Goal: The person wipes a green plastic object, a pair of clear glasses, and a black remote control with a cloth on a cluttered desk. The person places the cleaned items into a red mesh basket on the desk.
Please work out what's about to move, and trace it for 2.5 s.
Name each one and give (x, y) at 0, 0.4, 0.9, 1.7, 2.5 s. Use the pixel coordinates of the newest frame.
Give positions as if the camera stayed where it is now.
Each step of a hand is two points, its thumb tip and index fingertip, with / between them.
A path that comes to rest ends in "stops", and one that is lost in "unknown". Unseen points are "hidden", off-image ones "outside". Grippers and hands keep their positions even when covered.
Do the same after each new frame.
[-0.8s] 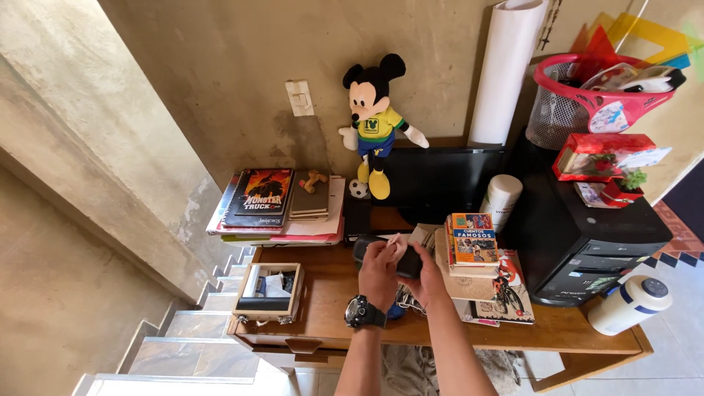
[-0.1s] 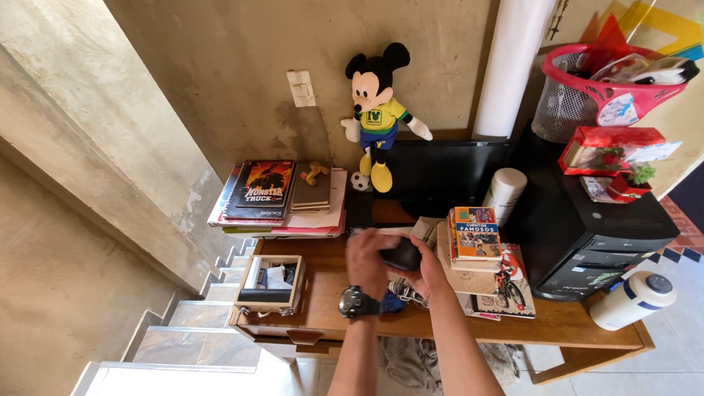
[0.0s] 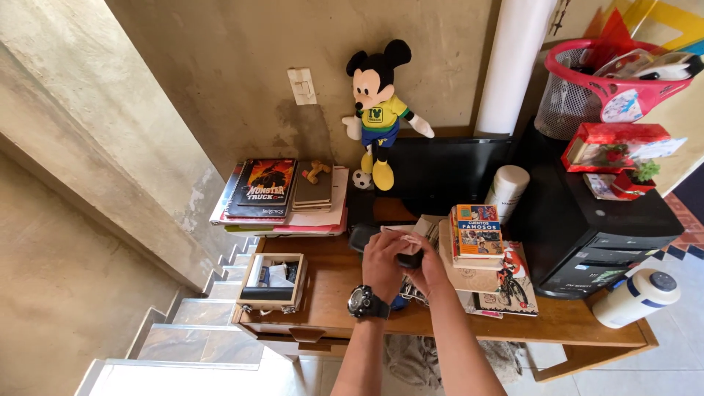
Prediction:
black oblong case: (385, 246) (379, 242) (385, 234) (392, 231) (398, 255)
small pale pink cloth: (409, 243) (409, 240) (415, 251) (413, 255) (382, 232)
left hand: (397, 248)/(413, 245) (393, 249)/(409, 247) (406, 256)/(415, 254) (409, 261)/(417, 256) (381, 249)/(398, 232)

